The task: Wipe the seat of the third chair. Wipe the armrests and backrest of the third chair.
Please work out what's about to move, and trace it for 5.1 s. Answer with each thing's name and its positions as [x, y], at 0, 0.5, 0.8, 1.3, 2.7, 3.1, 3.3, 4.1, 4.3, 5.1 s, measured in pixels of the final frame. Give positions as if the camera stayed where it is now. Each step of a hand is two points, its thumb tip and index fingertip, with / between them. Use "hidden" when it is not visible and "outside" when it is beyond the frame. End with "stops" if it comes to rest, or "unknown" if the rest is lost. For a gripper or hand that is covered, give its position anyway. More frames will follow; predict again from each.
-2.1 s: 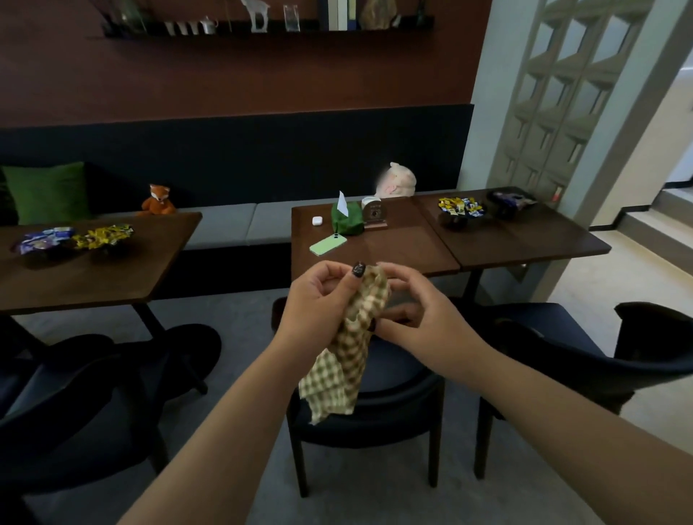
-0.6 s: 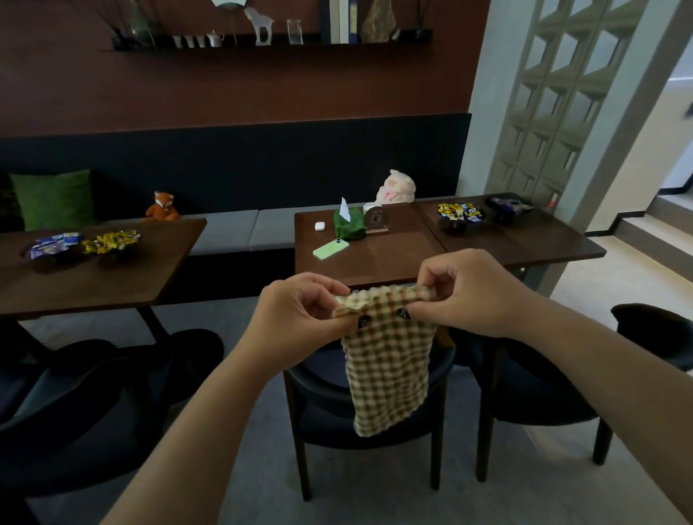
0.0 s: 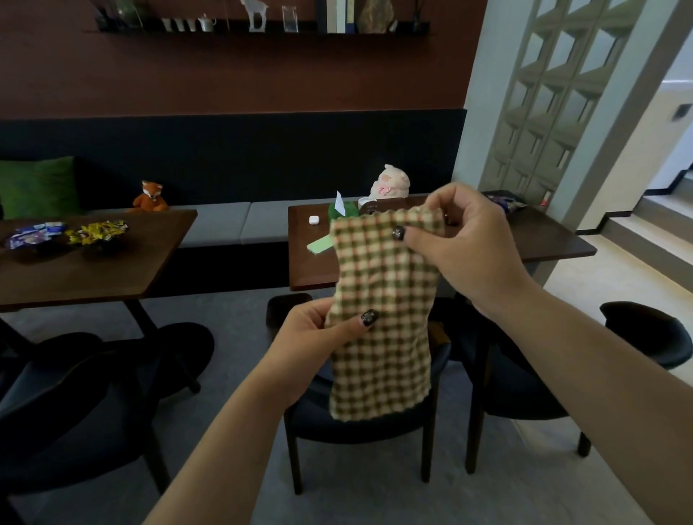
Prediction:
green and beige checkered cloth: [382, 308] [346, 355] [324, 344] [210, 340] [282, 382] [273, 335] [276, 336] [288, 340] [291, 347] [294, 300]
left hand: [372, 318]/[375, 306] [358, 293]/[361, 292] [302, 301]/[311, 302] [188, 305]/[209, 316] [281, 383]/[288, 380] [270, 338]/[270, 321] unknown
right hand: [401, 232]/[420, 215] [353, 331]/[342, 305] [357, 318]/[329, 302] [228, 307]/[219, 299] [277, 348]/[280, 345] [281, 351]/[284, 343] unknown

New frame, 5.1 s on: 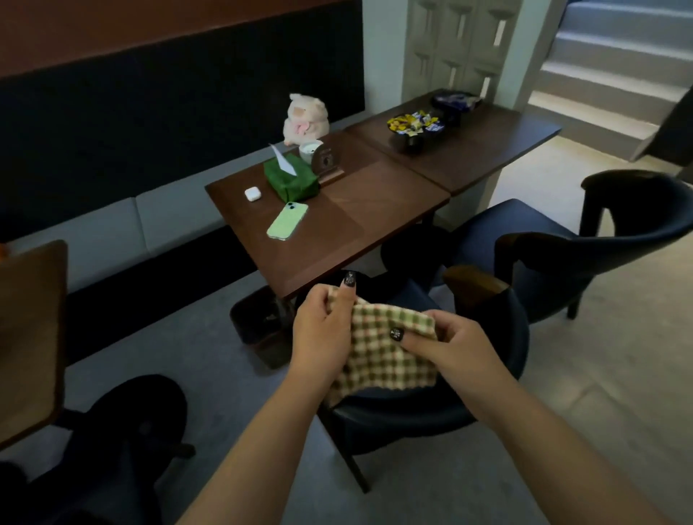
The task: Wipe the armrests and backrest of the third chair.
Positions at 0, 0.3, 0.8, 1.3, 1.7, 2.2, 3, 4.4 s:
green and beige checkered cloth: [379, 349] [523, 322] [527, 279] [500, 256] [470, 321] [463, 260] [460, 262] [511, 400]
left hand: [343, 278]/[350, 304] [443, 279]/[452, 292] [477, 284]/[486, 284] [450, 260]/[437, 272] [453, 261]/[441, 267] [448, 264]/[450, 271] [435, 297]/[435, 303] [494, 421]/[440, 394]
right hand: [395, 337]/[393, 327] [544, 311]/[542, 301] [527, 287]/[535, 284] [496, 258]/[490, 250] [467, 313]/[461, 322] [470, 262]/[455, 269] [466, 265]/[458, 275] [486, 354]/[478, 392]

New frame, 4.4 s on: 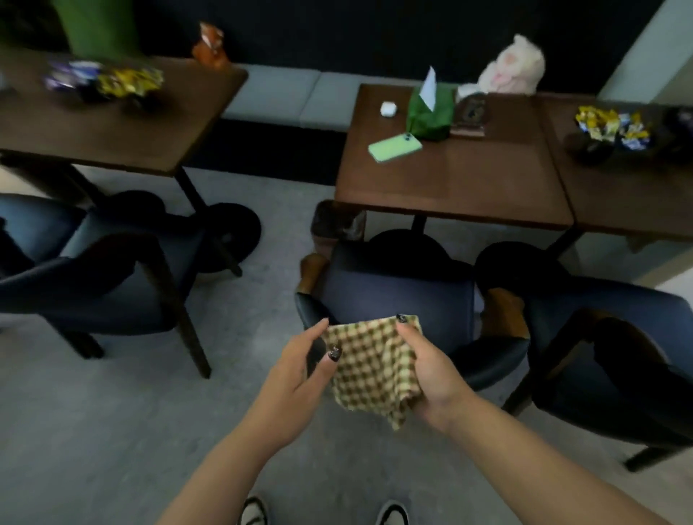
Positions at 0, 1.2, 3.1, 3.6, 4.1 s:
green and beige checkered cloth: [375, 366] outside hidden hidden outside
left hand: [337, 354]/[331, 315] outside unknown
right hand: [393, 324]/[362, 343] outside unknown

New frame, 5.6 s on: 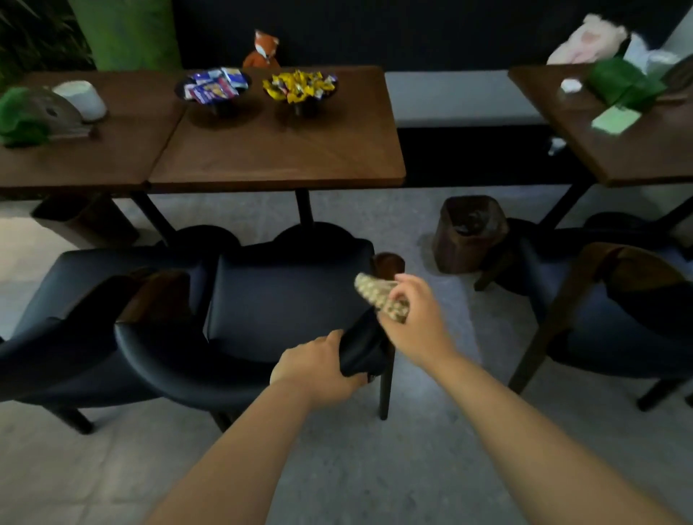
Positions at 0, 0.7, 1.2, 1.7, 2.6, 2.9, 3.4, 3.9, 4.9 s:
green and beige checkered cloth: [382, 297] [380, 299] [373, 271] [379, 255] [401, 266] [407, 277] [398, 281] [385, 253] [401, 273]
left hand: [369, 373]/[345, 330] [360, 375]/[347, 330] [367, 326]/[353, 321] [370, 270]/[383, 281] [373, 265]/[390, 275] [374, 264]/[388, 277] [377, 264]/[403, 276] [335, 280]/[367, 295] [399, 252]/[387, 266]
right hand: [379, 313]/[388, 304] [376, 311]/[366, 302] [378, 268]/[369, 264] [383, 246]/[381, 255] [404, 267]/[397, 271] [403, 289]/[389, 283] [395, 293]/[390, 294] [365, 280]/[371, 290] [399, 277]/[388, 277]

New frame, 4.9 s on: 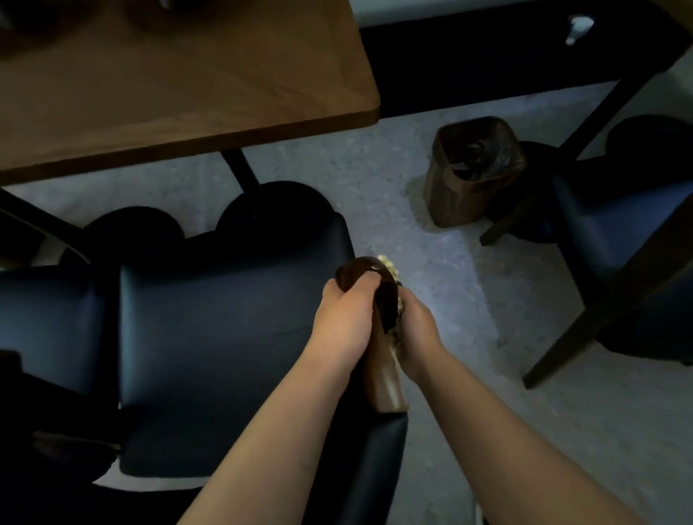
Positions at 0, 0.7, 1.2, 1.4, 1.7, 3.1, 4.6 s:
green and beige checkered cloth: [392, 284] [379, 284] [388, 324] [391, 337] [388, 317] [397, 372] outside
left hand: [385, 271]/[366, 280] [417, 302]/[415, 249] [452, 370]/[457, 336] [384, 381]/[386, 362] [345, 380]/[367, 346] outside outside
right hand: [389, 291]/[371, 292] [375, 271]/[357, 282] unknown

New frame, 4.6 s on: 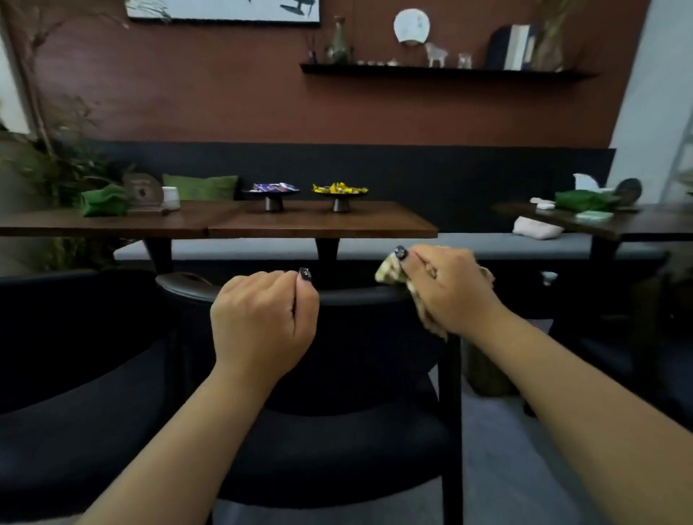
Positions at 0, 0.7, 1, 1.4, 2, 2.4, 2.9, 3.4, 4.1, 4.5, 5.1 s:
green and beige checkered cloth: [417, 287] [399, 289] [385, 298] [344, 304] [172, 294] [170, 316] [296, 312] [275, 311] [469, 292] [461, 329] [465, 328]
left hand: [292, 272]/[287, 312] [298, 274]/[286, 320] [247, 251]/[275, 278] [240, 260]/[262, 272] [130, 260]/[153, 246] [112, 290]/[165, 280] [196, 261]/[229, 272] [224, 268]/[229, 303] [456, 294]/[421, 283] [459, 293]/[422, 287] [460, 293]/[425, 289]
right hand: [401, 247]/[408, 283] [376, 247]/[373, 259] [387, 305]/[358, 263] [361, 313]/[328, 287] [180, 303]/[177, 287] [164, 310]/[165, 301] [303, 302]/[261, 298] [281, 317]/[259, 275] [467, 290]/[484, 269] [461, 326]/[458, 315] [465, 327]/[471, 317]

